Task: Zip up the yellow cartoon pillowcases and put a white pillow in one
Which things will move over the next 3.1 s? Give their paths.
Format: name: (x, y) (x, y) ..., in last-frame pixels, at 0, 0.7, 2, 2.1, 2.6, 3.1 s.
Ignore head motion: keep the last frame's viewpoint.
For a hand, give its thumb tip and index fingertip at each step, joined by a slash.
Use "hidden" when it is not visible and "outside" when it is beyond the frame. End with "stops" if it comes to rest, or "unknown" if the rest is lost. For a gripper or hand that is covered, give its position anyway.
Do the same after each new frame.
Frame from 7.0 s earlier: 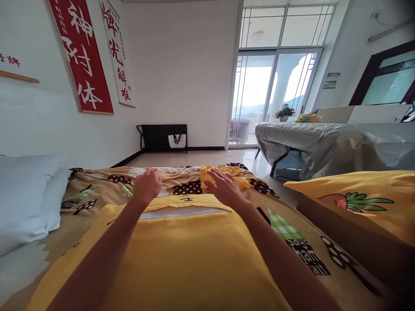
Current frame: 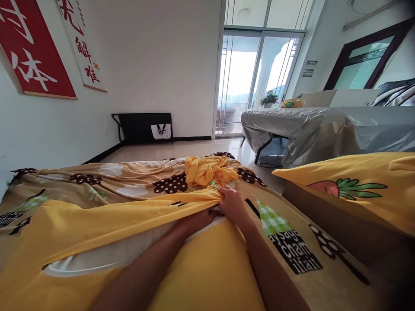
left hand: (221, 209)/(224, 197) (216, 198)/(220, 198) (215, 201)/(215, 196) (217, 203)/(220, 199) (223, 213)/(232, 210) unknown

